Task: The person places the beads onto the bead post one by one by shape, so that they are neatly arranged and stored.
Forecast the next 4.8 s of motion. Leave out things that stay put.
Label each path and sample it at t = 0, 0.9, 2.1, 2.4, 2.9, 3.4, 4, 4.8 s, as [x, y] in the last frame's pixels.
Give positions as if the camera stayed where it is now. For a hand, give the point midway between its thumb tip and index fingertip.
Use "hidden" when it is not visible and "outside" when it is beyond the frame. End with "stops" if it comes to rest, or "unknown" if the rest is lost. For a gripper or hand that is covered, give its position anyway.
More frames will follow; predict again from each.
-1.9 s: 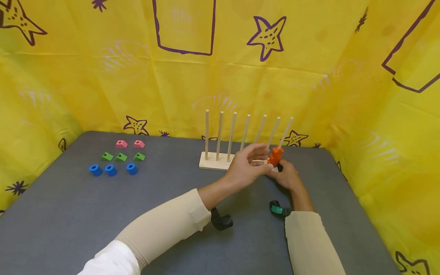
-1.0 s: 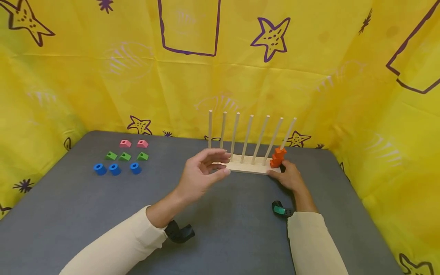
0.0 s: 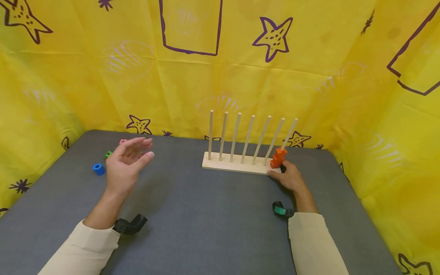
blue cylindrical bead: [99, 169] [99, 169] [97, 154] [128, 141] [170, 122] [215, 106] [258, 100] [271, 110]
left hand: [143, 148] [82, 153] [95, 151] [125, 138] [170, 120] [216, 106] [260, 100] [272, 109]

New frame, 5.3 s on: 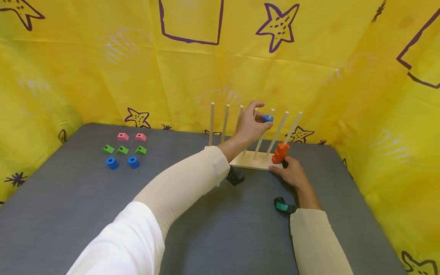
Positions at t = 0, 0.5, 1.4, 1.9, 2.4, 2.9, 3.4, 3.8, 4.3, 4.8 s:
blue cylindrical bead: [269, 118] [261, 137] [256, 155] stops
left hand: [268, 112] [259, 132] [252, 147] [245, 148] [206, 146] [134, 139] [95, 137] [96, 148] [103, 158] [108, 162]

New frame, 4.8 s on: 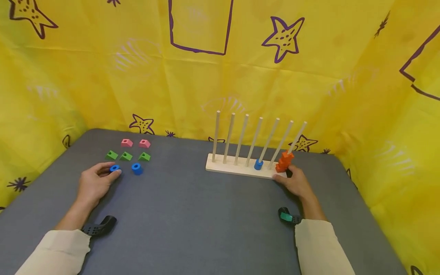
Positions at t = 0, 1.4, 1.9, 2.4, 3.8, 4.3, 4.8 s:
blue cylindrical bead: [115, 169] [167, 144] [208, 128] [248, 108] [279, 115] [275, 124] [270, 136]
left hand: [112, 167] [168, 143] [210, 128] [251, 107] [282, 113] [277, 118] [268, 127]

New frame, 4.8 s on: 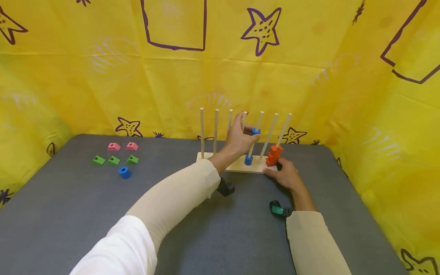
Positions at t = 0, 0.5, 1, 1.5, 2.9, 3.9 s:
blue cylindrical bead: [256, 131] [252, 144] [250, 153] stops
left hand: [253, 123] [250, 137] [245, 142] [239, 150] [147, 154] [114, 160]

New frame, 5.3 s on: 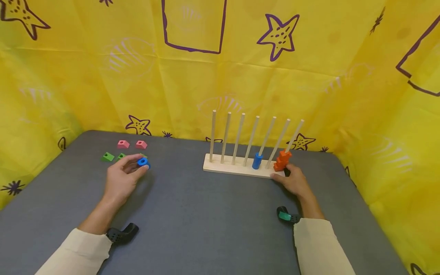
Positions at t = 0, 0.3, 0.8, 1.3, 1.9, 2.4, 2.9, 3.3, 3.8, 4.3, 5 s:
blue cylindrical bead: [143, 163] [156, 157] [191, 135] [234, 110] [270, 102] [276, 109] [272, 122] [268, 132] [263, 143] [261, 151] [261, 151]
left hand: [142, 161] [156, 156] [191, 134] [236, 110] [273, 100] [278, 108] [274, 115] [266, 122] [260, 133] [255, 141] [229, 147]

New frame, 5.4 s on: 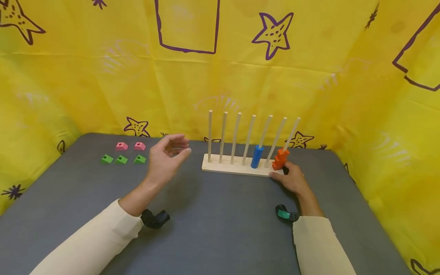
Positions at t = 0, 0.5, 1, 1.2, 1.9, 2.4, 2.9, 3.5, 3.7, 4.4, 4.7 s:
green triangular bead: [107, 159] [107, 159] [107, 159] [107, 159] [109, 158] [109, 157] [121, 136] [169, 120] [186, 115] [237, 105] [240, 107]
left hand: [184, 143] [139, 142] [103, 140] [100, 145] [101, 157] [104, 156] [116, 136] [164, 119] [182, 114] [235, 103] [239, 105]

